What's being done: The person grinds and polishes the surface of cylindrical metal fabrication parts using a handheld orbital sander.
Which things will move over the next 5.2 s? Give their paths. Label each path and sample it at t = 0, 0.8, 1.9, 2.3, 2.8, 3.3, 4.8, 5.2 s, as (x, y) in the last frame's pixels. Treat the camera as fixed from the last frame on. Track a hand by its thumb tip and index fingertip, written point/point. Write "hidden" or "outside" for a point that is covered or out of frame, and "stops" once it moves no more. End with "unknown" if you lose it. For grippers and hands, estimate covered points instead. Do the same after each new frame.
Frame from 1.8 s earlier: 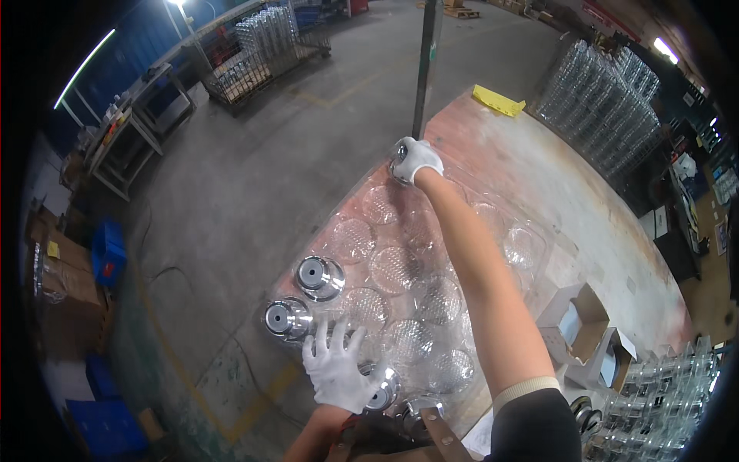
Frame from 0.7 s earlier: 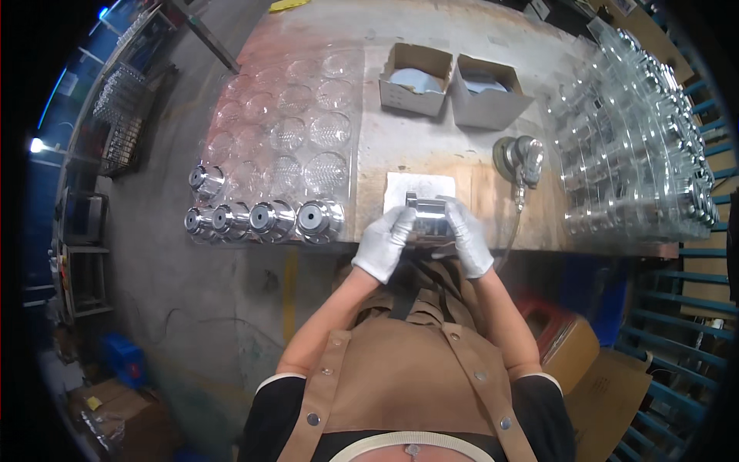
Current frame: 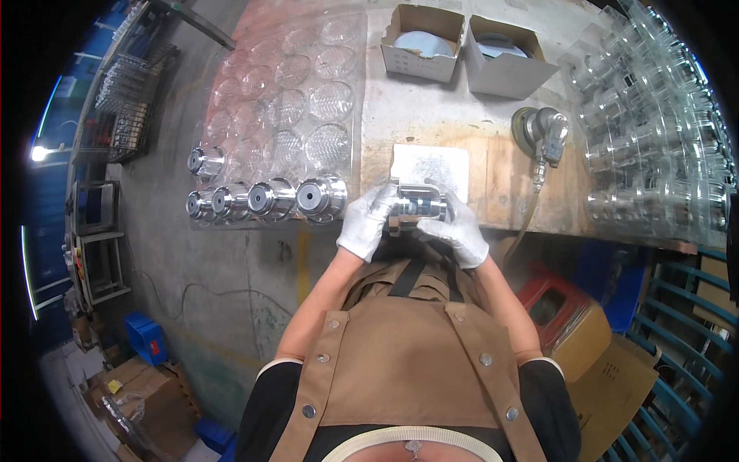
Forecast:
shiny cylindrical metal cup: (418, 206) (419, 199) (430, 182) (431, 172) (424, 171) (429, 173) (432, 172) (423, 168)
handheld orbital sander: (542, 132) (542, 132) (542, 132) (539, 128) (460, 180) (472, 175) (503, 161) (457, 172)
left hand: (392, 189)/(396, 186) (392, 199)/(393, 194) (407, 174)/(406, 167) (415, 160)/(413, 161) (414, 157)/(418, 168) (414, 156)/(416, 168) (417, 149)/(415, 148) (425, 139)/(425, 147)
right hand: (421, 227)/(427, 185) (415, 231)/(430, 176) (478, 161)/(479, 151) (534, 128)/(558, 113) (470, 205)/(461, 163) (478, 184)/(480, 145) (499, 169)/(519, 134) (467, 194)/(458, 160)

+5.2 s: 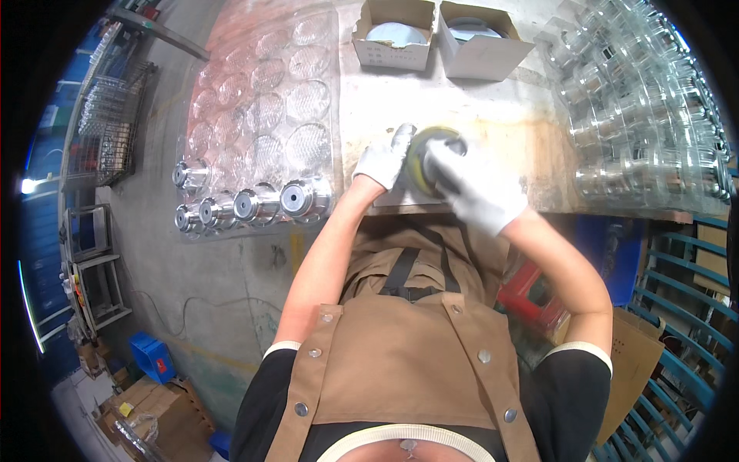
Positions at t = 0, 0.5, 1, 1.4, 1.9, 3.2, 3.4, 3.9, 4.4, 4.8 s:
shiny cylindrical metal cup: (405, 158) (409, 158) (411, 158) (407, 158) (413, 160) (403, 177) stops
handheld orbital sander: (439, 159) (444, 156) (454, 143) (447, 154) (501, 136) (496, 124) stops
left hand: (405, 130)/(406, 138) (407, 130)/(408, 135) (402, 138)/(403, 124) (396, 144)/(398, 128) (395, 142)/(392, 131) (382, 182)/(377, 173) (385, 183)/(384, 176) (377, 188)/(375, 180) (382, 195)/(375, 179) (383, 201)/(378, 183)
right hand: (450, 180)/(439, 147) (454, 170)/(448, 133) (457, 156)/(459, 119) (455, 171)/(452, 132) (502, 142)/(525, 103) (409, 204)/(420, 153) (407, 206)/(419, 154) (403, 207)/(408, 164) (404, 216)/(421, 159) (402, 210)/(417, 163)

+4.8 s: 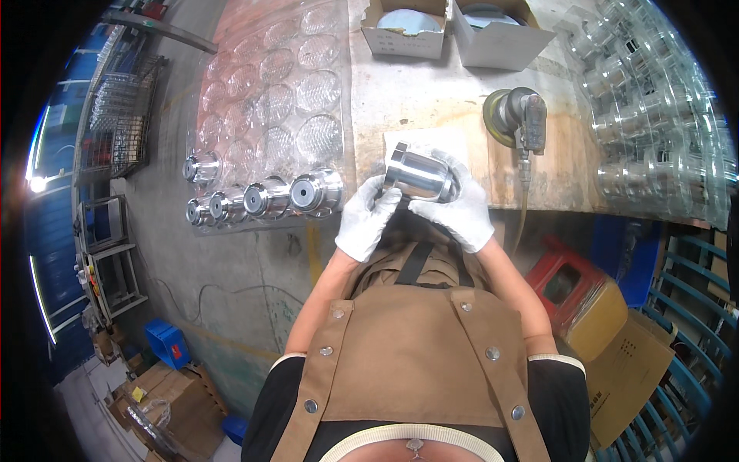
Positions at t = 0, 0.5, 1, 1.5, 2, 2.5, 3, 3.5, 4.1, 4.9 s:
shiny cylindrical metal cup: (418, 176) (419, 179) (420, 173) (406, 195) (413, 178) (421, 172) (417, 178) (213, 152) (231, 159) (228, 158)
left hand: (396, 196)/(392, 177) (397, 182)/(397, 169) (396, 184)/(393, 169) (372, 176)/(383, 166) (379, 181)/(394, 173) (382, 173)/(398, 174) (433, 204)/(376, 136) (223, 139)/(189, 133) (235, 158)/(219, 142) (356, 122)/(338, 91)
right hand: (415, 207)/(432, 156) (416, 202)/(433, 164) (423, 195)/(428, 162) (446, 180)/(447, 159) (445, 173)/(435, 174) (447, 174)/(440, 175) (451, 178)/(441, 179) (440, 150)/(431, 150) (564, 78)/(567, 55) unknown

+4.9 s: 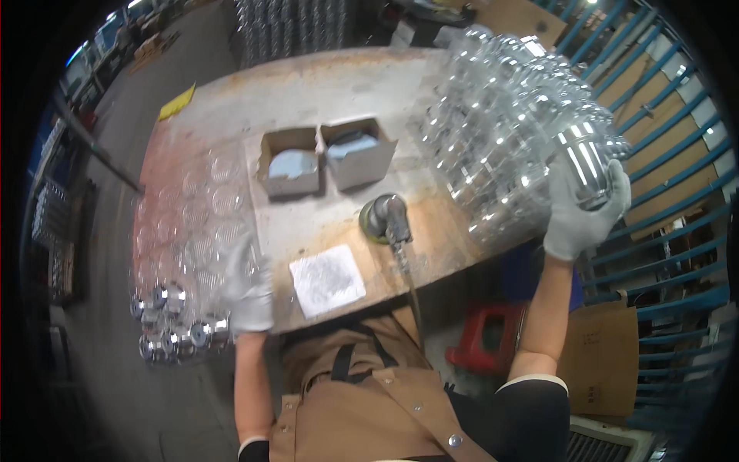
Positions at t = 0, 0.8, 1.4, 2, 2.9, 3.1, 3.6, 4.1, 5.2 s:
shiny cylindrical metal cup: (583, 165) (332, 289) (330, 299) (330, 300) (328, 301) (329, 295) (327, 299) (326, 301) (310, 314)
left hand: (266, 260)/(250, 238) (316, 305)/(318, 299) (311, 303)/(313, 299) (308, 304)/(307, 302) (311, 307)/(310, 298) (315, 313)/(314, 302) (311, 309)/(310, 300) (312, 304)/(308, 297) (278, 303)/(295, 295)
right hand: (550, 168)/(602, 159) (331, 314)/(338, 270) (328, 319)/(332, 282) (329, 322)/(336, 277) (327, 325)/(335, 279) (327, 320)/(334, 277) (327, 322)/(333, 281) (326, 326)/(333, 281) (338, 301)/(334, 307)

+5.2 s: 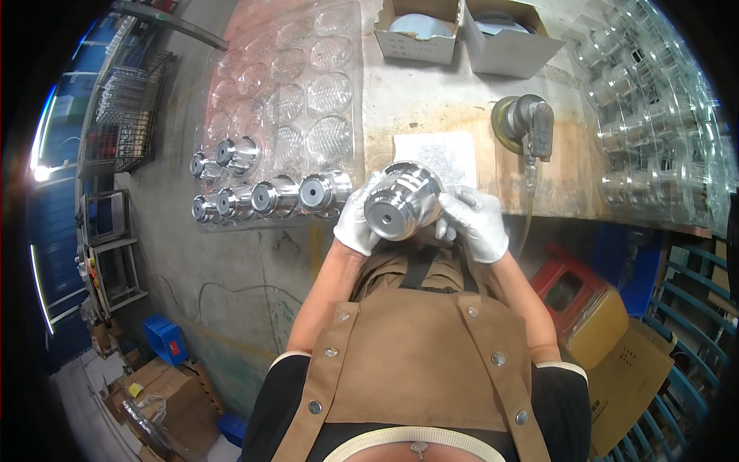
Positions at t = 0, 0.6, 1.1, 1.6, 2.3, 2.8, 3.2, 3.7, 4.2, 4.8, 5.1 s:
shiny cylindrical metal cup: (403, 201) (416, 176) (427, 176) (286, 132) (270, 142) (276, 144) stops
shiny cylindrical metal cup: hidden hidden hidden hidden hidden hidden (501, 143) (442, 181) (434, 190) (435, 188) (432, 193)
left hand: (367, 178)/(391, 173) (381, 185)/(396, 179) (418, 181)/(384, 160) (300, 126)/(253, 106) (281, 137)/(253, 125) (281, 125)/(250, 109) (428, 135)/(449, 136) (418, 195)/(419, 180) (410, 188)/(411, 182) (414, 189)/(416, 182) (416, 196)/(415, 183)
right hand: (443, 198)/(436, 202) (448, 190)/(441, 187) (451, 195)/(444, 187) (434, 193)/(432, 175) unknown

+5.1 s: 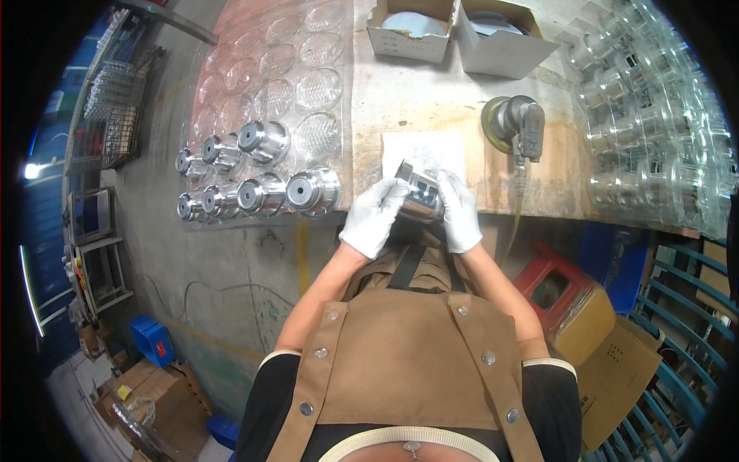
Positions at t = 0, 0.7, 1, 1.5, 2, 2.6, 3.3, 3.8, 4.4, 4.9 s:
shiny cylindrical metal cup: (420, 192) (424, 185) (420, 168) (422, 163) (413, 179) (412, 181) (412, 184) (412, 184) (415, 188) (421, 180)
left hand: (405, 194)/(404, 182) (401, 188)/(400, 171) (403, 158)/(401, 152) (395, 173)/(392, 159) (390, 188)/(393, 179) (391, 188)/(388, 179) (388, 182)/(378, 169) (386, 189)/(382, 176) (385, 185)/(384, 173) (393, 196)/(396, 185)
right hand: (439, 178)/(430, 173) (444, 177)/(433, 170) (496, 148)/(501, 133) (439, 179)/(441, 152) (431, 184)/(427, 162) (426, 190)/(426, 170) (416, 211)/(432, 165) (415, 216)/(431, 163) (408, 223)/(425, 164) (420, 207)/(438, 156)

